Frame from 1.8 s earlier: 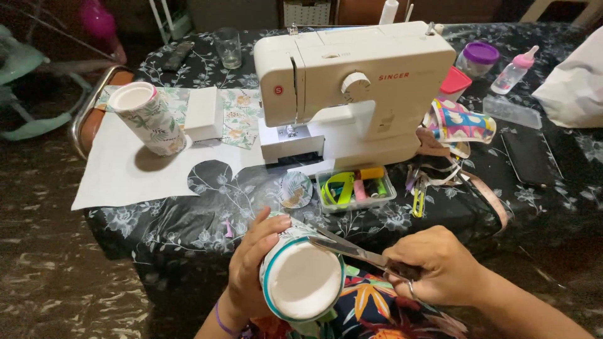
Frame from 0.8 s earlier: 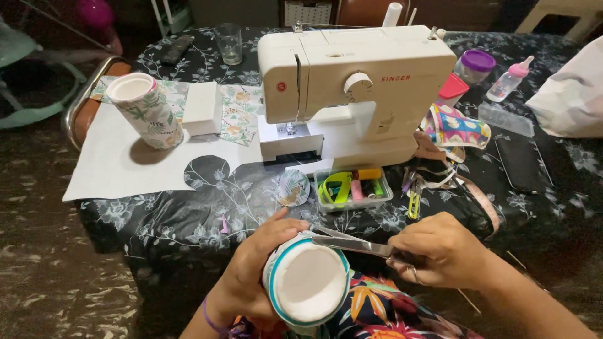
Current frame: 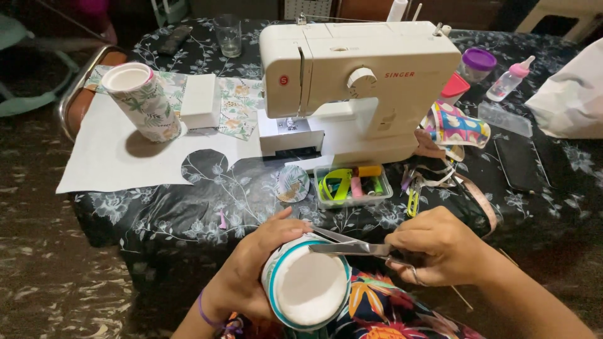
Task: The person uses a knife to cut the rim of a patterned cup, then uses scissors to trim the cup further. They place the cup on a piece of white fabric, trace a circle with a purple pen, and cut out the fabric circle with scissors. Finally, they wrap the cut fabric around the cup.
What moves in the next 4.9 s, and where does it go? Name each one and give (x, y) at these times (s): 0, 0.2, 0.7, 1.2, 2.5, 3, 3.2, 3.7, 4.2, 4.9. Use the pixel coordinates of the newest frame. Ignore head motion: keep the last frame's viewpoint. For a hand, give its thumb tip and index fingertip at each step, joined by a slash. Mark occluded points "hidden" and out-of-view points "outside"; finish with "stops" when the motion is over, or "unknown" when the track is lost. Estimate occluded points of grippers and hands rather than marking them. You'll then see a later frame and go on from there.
teal-rimmed cup in leaf-print fabric sleeve: (305, 280) (306, 281) (309, 281) (286, 240) (313, 271) (312, 267) (311, 265) (315, 270) (316, 274) (281, 235)
silver metal scissors: (374, 250) (374, 250) (377, 251) (396, 211) (368, 252) (375, 243) (384, 243) (372, 252) (371, 253) (394, 217)
left hand: (301, 314)/(299, 233) (301, 318)/(303, 233) (299, 318)/(305, 233) (297, 279)/(272, 201) (309, 298)/(308, 228) (307, 297)/(304, 223) (309, 296)/(304, 220) (311, 299)/(309, 228) (309, 302)/(311, 231) (291, 255)/(276, 215)
right hand: (385, 261)/(388, 250) (386, 262)/(391, 252) (391, 259)/(390, 245) (404, 241)/(407, 216) (383, 263)/(378, 249) (390, 255)/(386, 244) (395, 261)/(396, 248) (386, 264)/(387, 260) (393, 270)/(385, 250) (399, 252)/(406, 222)

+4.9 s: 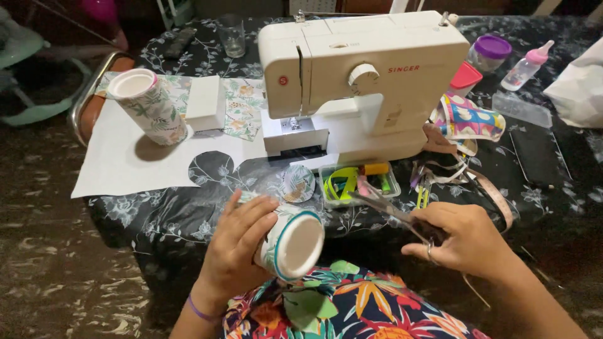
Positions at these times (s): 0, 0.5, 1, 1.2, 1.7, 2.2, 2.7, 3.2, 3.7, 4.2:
teal-rimmed cup in leaf-print fabric sleeve: (281, 238) (248, 212) (263, 226) (280, 238) (288, 244) (291, 244) (293, 245) (267, 226) (277, 231) (276, 237)
silver metal scissors: (399, 216) (435, 214) (411, 242) (358, 254) (346, 254) (347, 252) (352, 249) (402, 230) (349, 251) (334, 246)
left hand: (292, 257)/(274, 218) (270, 231)/(279, 227) (264, 244)/(256, 235) (284, 254)/(259, 241) (283, 252)/(262, 241) (290, 255)/(266, 239) (295, 257)/(269, 240) (288, 238)/(238, 207) (303, 252)/(247, 227) (288, 236)/(247, 236)
right hand: (405, 252)/(412, 221) (437, 243)/(455, 226) (396, 256)/(408, 256) (360, 274)/(362, 257) (359, 270)/(355, 258) (360, 263)/(362, 255) (368, 257)/(371, 253) (382, 253)/(407, 249) (344, 276)/(358, 268) (340, 269)/(343, 260)

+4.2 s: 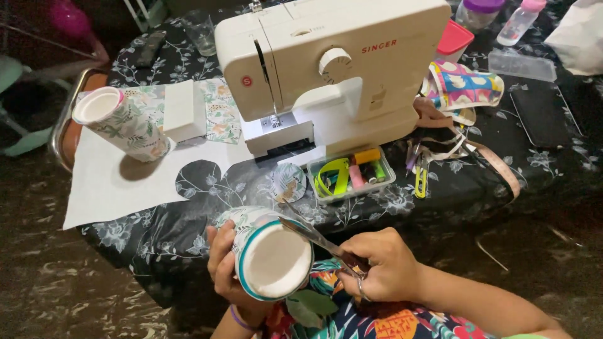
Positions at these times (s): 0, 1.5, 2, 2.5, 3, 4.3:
teal-rimmed cup in leaf-print fabric sleeve: (267, 250) (269, 249) (272, 259) (286, 268) (292, 270) (302, 261)
silver metal scissors: (332, 249) (390, 223) (415, 225) (370, 244) (377, 251) (371, 249)
left hand: (280, 246)/(234, 257) (271, 263)/(261, 200) (272, 279)/(272, 205) (282, 289)/(295, 211) (287, 294)/(303, 222) (301, 297)/(307, 217)
right hand: (340, 272)/(342, 263) (390, 251)/(397, 230) (412, 258)/(416, 226) (384, 258)/(385, 225) (393, 270)/(393, 235) (389, 258)/(388, 239)

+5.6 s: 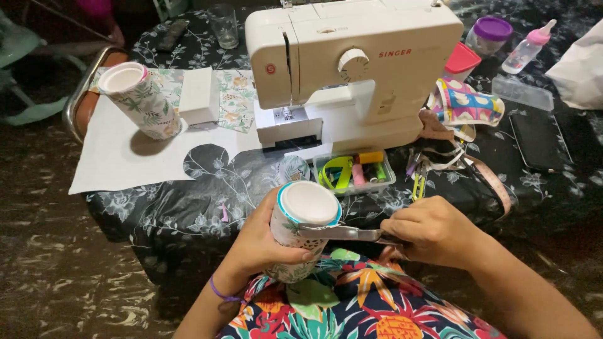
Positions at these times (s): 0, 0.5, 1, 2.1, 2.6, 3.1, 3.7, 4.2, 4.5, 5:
teal-rimmed cup in leaf-print fabric sleeve: (301, 231) (302, 228) (300, 218) (296, 205) (293, 201) (274, 229) (273, 232) (292, 239) (291, 239) (306, 233)
silver metal scissors: (363, 234) (366, 232) (364, 231) (359, 228) (361, 218) (430, 190) (425, 176) (425, 183) stops
left hand: (312, 257)/(297, 187) (314, 255)/(295, 186) (311, 246)/(287, 185) (313, 238)/(273, 180) (313, 232)/(270, 180) (264, 238)/(260, 180) (247, 209)/(265, 179) (271, 211)/(285, 184) (272, 207)/(286, 187) (259, 213)/(275, 206)
right hand: (383, 247)/(384, 232) (388, 239)/(385, 228) (382, 246)/(383, 224) (373, 252)/(382, 228) (368, 254)/(380, 228) (423, 220)/(452, 213) (416, 204)/(426, 192) (312, 191)/(308, 186) (312, 191)/(308, 186) (329, 198)/(322, 188)

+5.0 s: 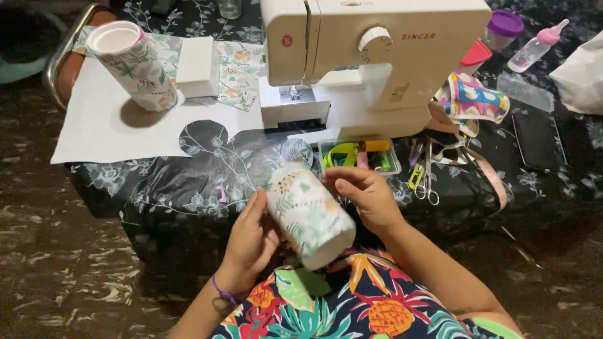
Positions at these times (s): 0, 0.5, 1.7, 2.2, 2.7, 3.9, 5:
teal-rimmed cup in leaf-print fabric sleeve: (309, 217) (316, 182) (322, 190) (316, 187) (272, 170) (280, 166) (240, 177)
left hand: (260, 193)/(277, 187) (272, 199)/(294, 203) (284, 214)/(292, 195) (271, 204)/(290, 194) (275, 216)/(236, 150) (269, 209)/(247, 148) (238, 264)/(248, 197)
right hand: (336, 181)/(327, 171) (331, 227)/(334, 197) (362, 223)/(367, 197) (315, 237)/(325, 169) (274, 206)/(283, 148) (282, 207)/(283, 158) (421, 183)/(430, 168)

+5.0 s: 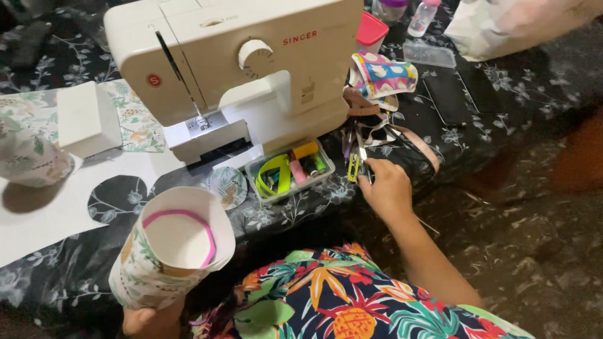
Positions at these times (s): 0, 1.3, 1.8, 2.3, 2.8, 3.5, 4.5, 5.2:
teal-rimmed cup in leaf-print fabric sleeve: (170, 247) (159, 259) (170, 263) (182, 285) (178, 274) (184, 284) (189, 250) (200, 241)
silver metal scissors: (364, 158) (403, 162) (349, 247) (326, 264) (345, 246) (335, 271) (349, 247) (381, 169)
left hand: outside/(188, 262) (109, 320)/(112, 249) (112, 316)/(124, 250) (114, 325)/(146, 244) (121, 317)/(140, 246) (125, 334)/(146, 247) (199, 291)/(120, 251) (214, 287)/(139, 270)
right hand: (363, 179)/(367, 162) (390, 203)/(396, 179) (356, 283)/(339, 253) (337, 305)/(330, 275) (359, 284)/(350, 260) (359, 311)/(357, 284) (358, 282)/(367, 265) (377, 196)/(402, 196)

